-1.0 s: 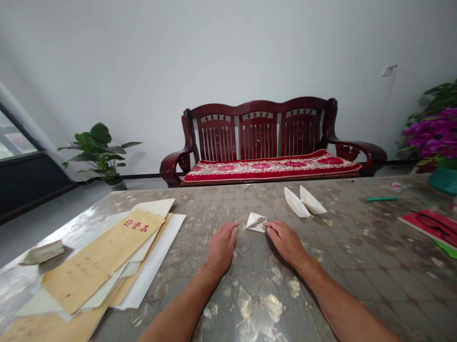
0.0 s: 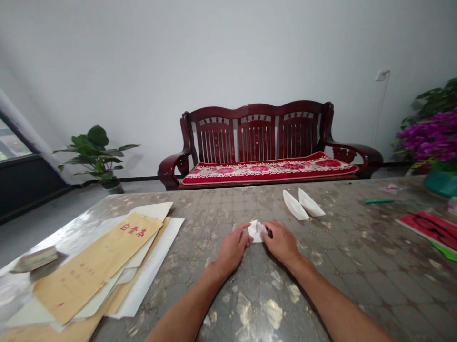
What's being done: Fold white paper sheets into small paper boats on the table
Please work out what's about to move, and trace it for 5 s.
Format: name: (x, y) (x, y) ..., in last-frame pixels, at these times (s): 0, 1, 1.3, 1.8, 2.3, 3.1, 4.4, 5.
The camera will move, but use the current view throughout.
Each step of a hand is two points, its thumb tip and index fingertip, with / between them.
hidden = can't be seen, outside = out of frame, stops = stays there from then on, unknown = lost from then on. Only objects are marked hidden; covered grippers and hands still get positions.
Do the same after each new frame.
white folded paper boat: (256, 231) (252, 236) (250, 231) (250, 227) (251, 229) (252, 232) (263, 249) (259, 242)
left hand: (245, 233)/(250, 226) (240, 230)/(243, 232) (231, 225)/(234, 226) (229, 222)/(228, 225) (232, 226)/(233, 228) (237, 227)/(234, 229) (247, 232)/(244, 225) (256, 238)/(251, 235)
right hand: (264, 233)/(260, 226) (263, 231)/(258, 230) (268, 226)/(264, 225) (270, 223)/(270, 225) (271, 233)/(267, 221) (261, 237)/(259, 241) (261, 241)/(264, 240) (260, 233)/(264, 237)

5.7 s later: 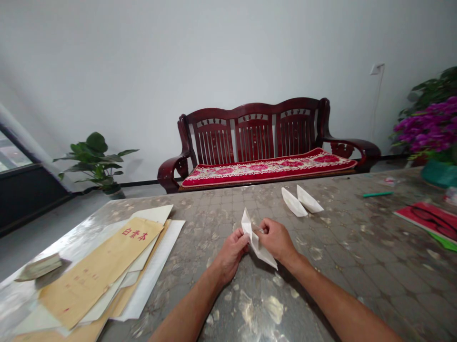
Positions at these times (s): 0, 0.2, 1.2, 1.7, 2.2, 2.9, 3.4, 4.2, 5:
white folded paper boat: (256, 242) (255, 242) (250, 234) (248, 232) (238, 227) (240, 228) (243, 233) (247, 232) (250, 236)
left hand: (251, 234)/(253, 235) (249, 232)/(250, 235) (241, 228)/(243, 229) (241, 229)/(241, 229) (233, 226)/(232, 224) (234, 229)/(231, 223) (228, 237)/(225, 219) (232, 235)/(232, 236) (230, 235)/(232, 233)
right hand: (255, 230)/(261, 235) (254, 230)/(260, 235) (258, 224)/(246, 223) (257, 226)/(246, 223) (252, 251)/(247, 235) (262, 237)/(254, 236) (266, 239)/(257, 232) (266, 232)/(263, 236) (270, 228)/(266, 221)

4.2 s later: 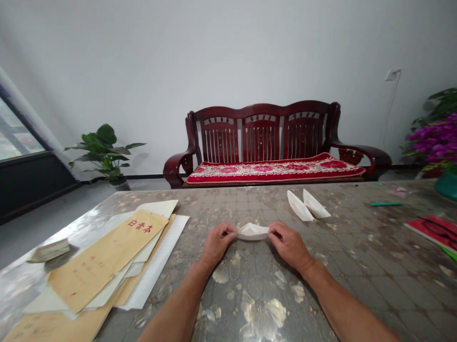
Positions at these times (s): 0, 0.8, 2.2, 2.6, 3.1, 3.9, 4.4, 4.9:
white folded paper boat: (252, 232) (254, 236) (255, 238) (255, 237) (263, 243) (259, 237) (257, 237) (278, 197)
left hand: (236, 234)/(236, 235) (234, 234)/(236, 232) (236, 241)/(250, 239) (231, 237)/(240, 233) (244, 245)/(248, 236) (236, 243)/(242, 237) (227, 241)/(234, 226) (223, 234)/(228, 224)
right hand: (271, 234)/(268, 237) (274, 230)/(271, 223) (268, 236)/(268, 239) (279, 227)/(274, 230) (285, 234)/(276, 217) (285, 239)/(274, 232) (285, 241)/(274, 235) (299, 214)/(295, 214)

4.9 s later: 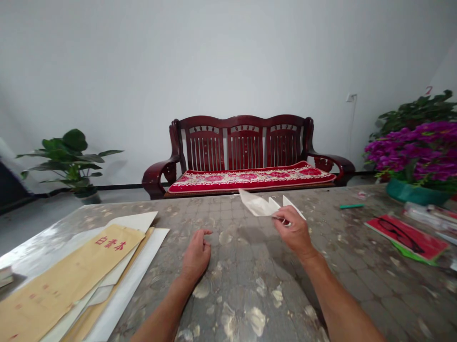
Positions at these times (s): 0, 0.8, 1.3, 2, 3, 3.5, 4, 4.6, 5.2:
white folded paper boat: (258, 204) (309, 206) (305, 207) (307, 208) (306, 197) (241, 225) (234, 235) (232, 235) (230, 233)
left hand: (204, 245)/(210, 235) (209, 249)/(218, 246) (209, 249)/(217, 247) (209, 248)/(218, 246) (211, 246)/(219, 245) (220, 242)/(221, 231) (221, 248)/(230, 239) (222, 237)/(223, 236) (224, 235)/(222, 234)
right hand: (277, 219)/(273, 220) (318, 216)/(316, 213) (315, 217)/(313, 212) (316, 218)/(317, 208) (317, 208)/(316, 208) (254, 234)/(254, 236) (249, 239)/(250, 240) (244, 244)/(243, 245) (246, 247)/(241, 250)

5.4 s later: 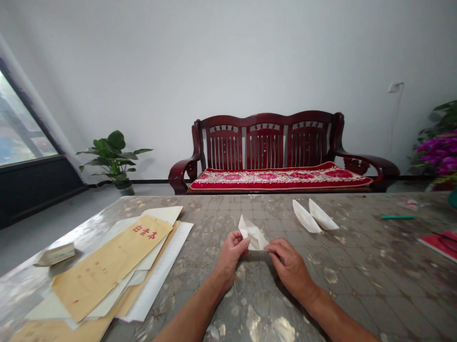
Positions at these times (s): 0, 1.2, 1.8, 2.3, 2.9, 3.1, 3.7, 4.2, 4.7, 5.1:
white folded paper boat: (253, 235) (268, 241) (267, 240) (268, 243) (264, 249) (265, 250) (264, 253) (258, 249) (256, 243) (261, 235)
left hand: (250, 237)/(246, 236) (258, 244)/(257, 251) (261, 248)/(262, 249) (262, 246)/(262, 250) (256, 242)/(255, 250) (257, 243)/(257, 251) (258, 252)/(262, 243) (251, 248)/(256, 243) (249, 245)/(252, 241) (251, 242)/(249, 236)
right hand: (271, 252)/(263, 253) (270, 246)/(272, 262) (270, 250)/(266, 249) (268, 255)/(262, 252) (275, 239)/(268, 237) (271, 242)/(264, 238) (272, 243)/(263, 241) (279, 268)/(271, 247) (274, 271)/(269, 267) (284, 253)/(277, 252)

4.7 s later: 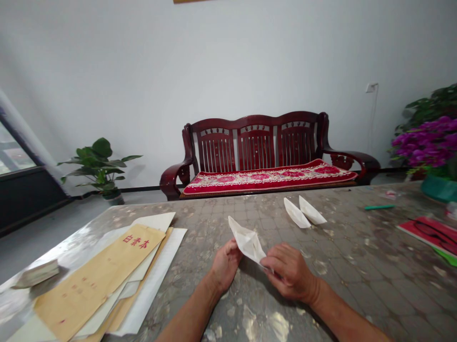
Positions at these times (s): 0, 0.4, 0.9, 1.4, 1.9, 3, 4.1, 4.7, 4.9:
white folded paper boat: (248, 242) (254, 235) (334, 201) (333, 211) (330, 211) (329, 210) stops
left hand: (242, 245)/(246, 241) (244, 242)/(243, 236) (247, 245)/(243, 242) (248, 245)/(245, 245) (247, 246)/(244, 245) (246, 246)/(244, 245) (248, 254)/(251, 255) stops
right hand: (267, 268)/(262, 265) (276, 250)/(269, 250) (344, 216)/(339, 210) (343, 222)/(338, 216) (341, 223)/(334, 214) (338, 222)/(341, 212) (335, 218)/(334, 215) (340, 218)/(336, 213) (340, 219)/(337, 210)

